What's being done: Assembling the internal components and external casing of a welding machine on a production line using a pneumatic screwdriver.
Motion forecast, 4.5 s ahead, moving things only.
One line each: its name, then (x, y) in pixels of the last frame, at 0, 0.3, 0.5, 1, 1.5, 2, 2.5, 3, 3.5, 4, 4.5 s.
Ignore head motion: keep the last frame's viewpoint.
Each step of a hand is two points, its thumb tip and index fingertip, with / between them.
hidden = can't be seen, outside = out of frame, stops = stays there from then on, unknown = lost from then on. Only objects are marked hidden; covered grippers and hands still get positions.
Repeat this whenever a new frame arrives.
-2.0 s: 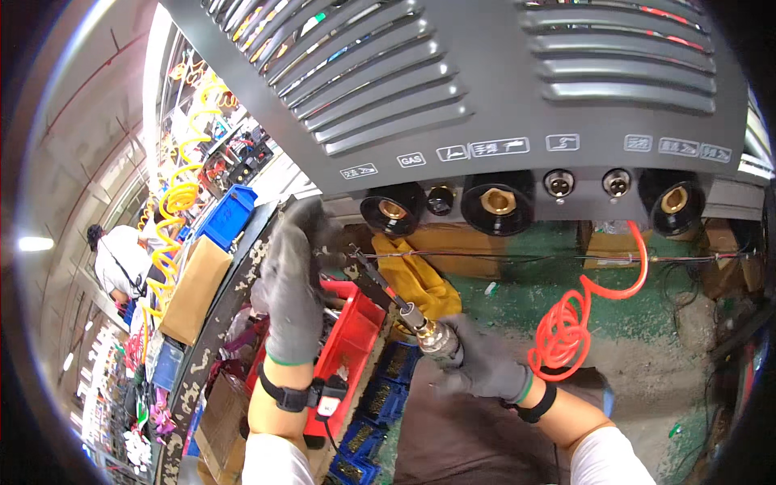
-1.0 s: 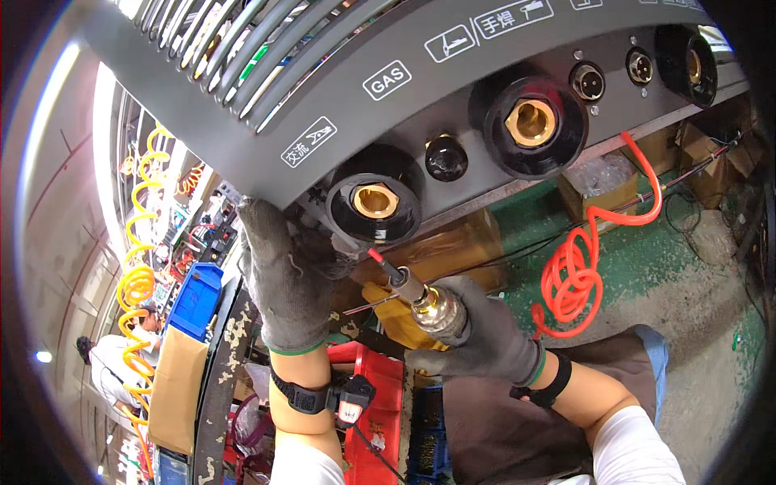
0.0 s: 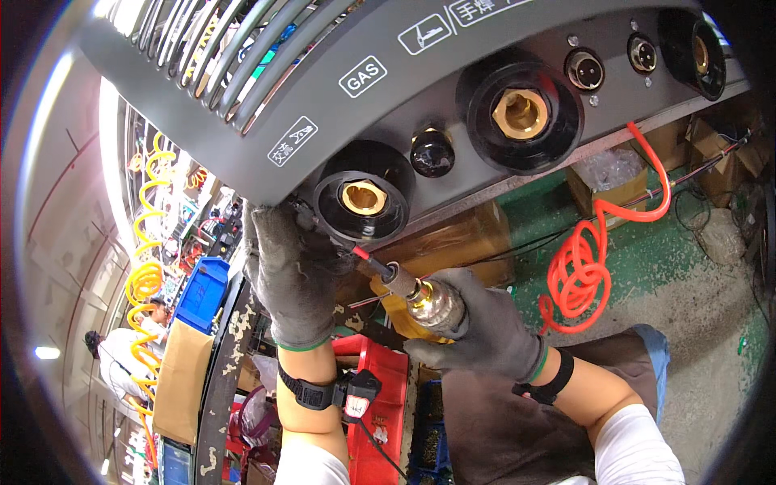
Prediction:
pneumatic screwdriver: (435, 306) (432, 305) (440, 300) (439, 302) (583, 336) (708, 409) hidden hidden hidden hidden hidden
gray louvered front panel: (388, 55) (455, 35) (457, 25) (462, 18) outside (401, 28) hidden hidden hidden hidden hidden
left hand: (287, 219)/(275, 175) (323, 217)/(293, 173) (292, 203)/(311, 171) (318, 217)/(305, 178) (287, 235)/(295, 196) (371, 284)/(366, 270) unknown
right hand: (411, 348)/(432, 282) (406, 331)/(430, 275) (412, 324)/(436, 271) (413, 341)/(439, 275) (584, 360)/(578, 316) unknown

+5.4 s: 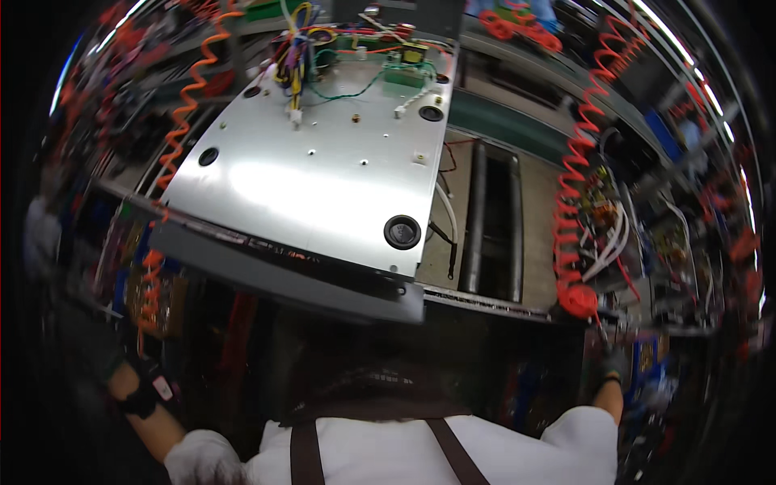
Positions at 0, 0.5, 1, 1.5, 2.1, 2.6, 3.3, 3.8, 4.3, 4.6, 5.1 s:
pneumatic screwdriver: (607, 352) hidden hidden hidden hidden hidden hidden hidden hidden (625, 372) (625, 372)
gray louvered front panel: (285, 279) (285, 279) (285, 279) (314, 330) (298, 363) (301, 365) (327, 375) (337, 367) (325, 316) (316, 270) (328, 290)
metal alignment rod with purple grip: hidden hidden (557, 329) (578, 266) (500, 213) (429, 218) (500, 186) (520, 275) (557, 233) (497, 188) (439, 176)
left hand: (69, 267)/(81, 249) (424, 376)/(427, 342) (419, 374)/(440, 349) (254, 262)/(252, 239) (166, 222)/(162, 203) (183, 246)/(200, 234) (197, 249)/(216, 240) (196, 256)/(210, 236) (183, 237)/(179, 231) (220, 270)/(196, 258) (420, 221)/(428, 150)
right hand: (605, 350)/(612, 348) (587, 300)/(589, 287) (592, 318)/(515, 289) (707, 187)/(664, 219) (585, 212)/(550, 140) (347, 228)/(365, 214) (426, 182)/(450, 228) (621, 211)/(561, 258) (570, 190)/(519, 226) (467, 206)/(451, 212) (448, 238)/(442, 199)

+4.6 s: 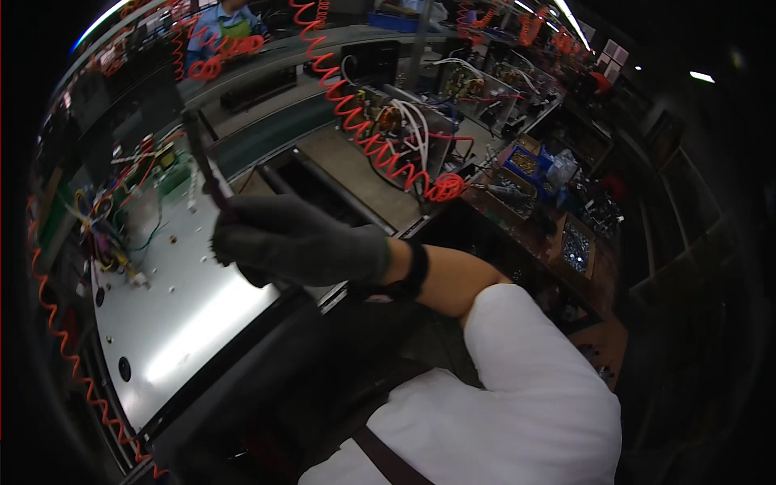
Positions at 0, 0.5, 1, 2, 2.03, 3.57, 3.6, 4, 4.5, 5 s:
pneumatic screwdriver: (507, 192) (507, 192) (491, 180) (509, 190) (509, 200) hidden hidden hidden hidden hidden
gray louvered front panel: (242, 376) (265, 378) stops
metal alignment rod with purple grip: (226, 212) (213, 234) (223, 263) (246, 237) (246, 237) (292, 223) (289, 223) (242, 251) (213, 250) (213, 250)
left hand: (185, 435)/(169, 445) (216, 277)/(176, 238) (209, 282)/(198, 272) (240, 251)/(232, 250) (242, 248)/(232, 249) (310, 269)/(294, 264) (308, 269)/(291, 264) (271, 298)/(243, 252) (96, 404)/(91, 376) (78, 378)/(91, 373)
right hand: (219, 242)/(220, 253) (227, 270)/(210, 253) (482, 178)/(477, 163) (517, 200)/(515, 201) (515, 206)/(514, 212) (42, 231)/(39, 261) (42, 224)/(39, 254) (44, 221)/(43, 225) unknown

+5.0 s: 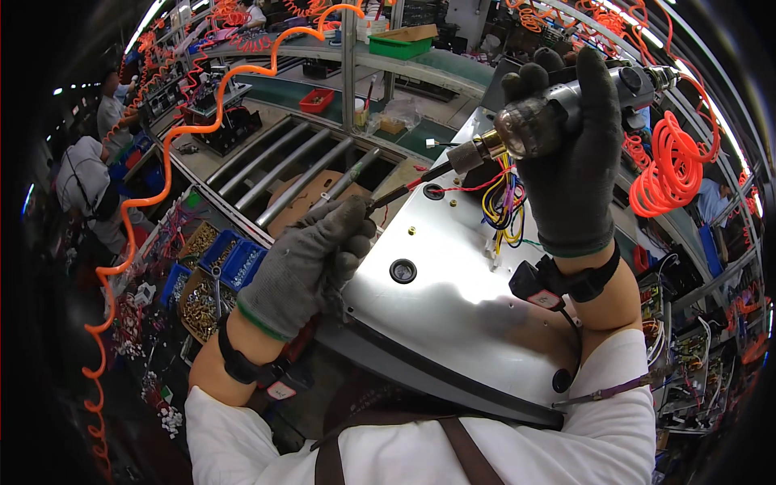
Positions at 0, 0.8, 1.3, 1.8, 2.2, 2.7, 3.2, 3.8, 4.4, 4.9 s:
pneumatic screwdriver: (543, 120) (547, 136) (484, 183) (391, 170) (319, 202) (378, 149) (402, 169) (414, 236) (400, 233) (453, 182)
gray louvered front panel: (424, 373) (424, 373) (425, 376) (433, 366) (432, 363) (437, 359) (443, 362) (438, 359) (440, 357) (449, 377)
small dark screw: (367, 209) (363, 249) (357, 309) (331, 313) (316, 334) (324, 333) (345, 329) (333, 320) (330, 322) (350, 309)
left hand: (350, 197)/(365, 215) (309, 284)/(315, 264) (333, 323)/(345, 304) (330, 294)/(342, 298) (326, 278)/(340, 298) (328, 274)/(340, 306) (324, 274)/(340, 305) (327, 273)/(342, 301) (339, 276)/(341, 299) (344, 283)/(348, 305)
right hand: (597, 68)/(559, 53) (602, 93)/(553, 61) (530, 120)/(480, 93) (420, 91)/(315, 99) (314, 189)/(225, 155) (371, 84)/(285, 93) (427, 110)/(330, 97) (455, 136)/(333, 73) (432, 145)/(306, 49) (486, 80)/(452, 80)

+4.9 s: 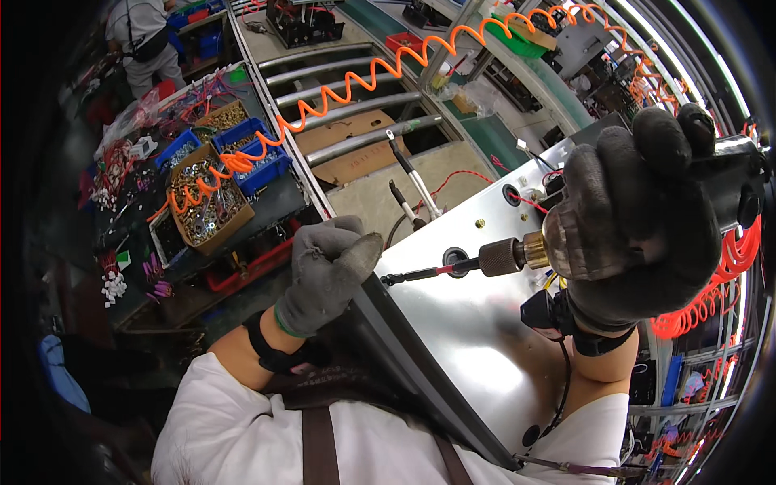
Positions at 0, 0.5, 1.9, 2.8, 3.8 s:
pneumatic screwdriver: (612, 224) (544, 145) (562, 165) (720, 350) (695, 427)
small dark screw: (387, 280) (384, 280) (384, 285) hidden (400, 301)
left hand: (380, 240)/(367, 264) (379, 234)/(367, 259) (304, 192)/(311, 178) (531, 300)/(551, 316) (542, 470)/(572, 432)
right hand: (696, 164)/(686, 145) (637, 107)/(595, 91) (595, 126)/(541, 79) unknown

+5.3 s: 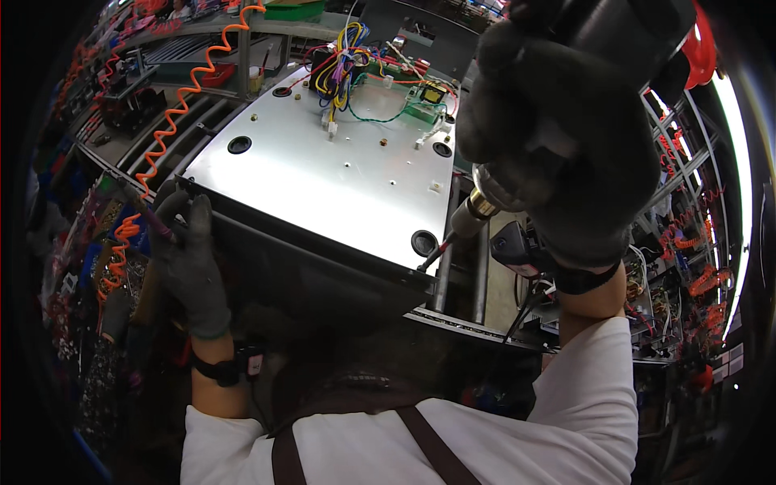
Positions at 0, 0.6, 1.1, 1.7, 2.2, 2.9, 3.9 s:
pneumatic screwdriver: (533, 139) (549, 145) (501, 140) (521, 176) (533, 172) (504, 98) (551, 119)
metal alignment rod with purple grip: (158, 226) (271, 325) (357, 334) (451, 334) (462, 332) (424, 313) (431, 323)
small dark screw: (421, 270) (406, 271) (374, 286) (377, 284) (383, 278) (391, 282) (392, 262)
left hand: (202, 212)/(192, 196) (303, 310)/(335, 329) (388, 335)/(410, 313) (368, 316)/(410, 290) (367, 315)/(416, 289) (380, 311)/(413, 270) (376, 299)/(413, 276)
right hand: (564, 104)/(512, 10) (564, 107)/(516, 61) (538, 90)/(509, 64) (551, 117)/(512, 70) (578, 126)/(545, 72) (527, 17)/outside (529, 124)/(497, 70)

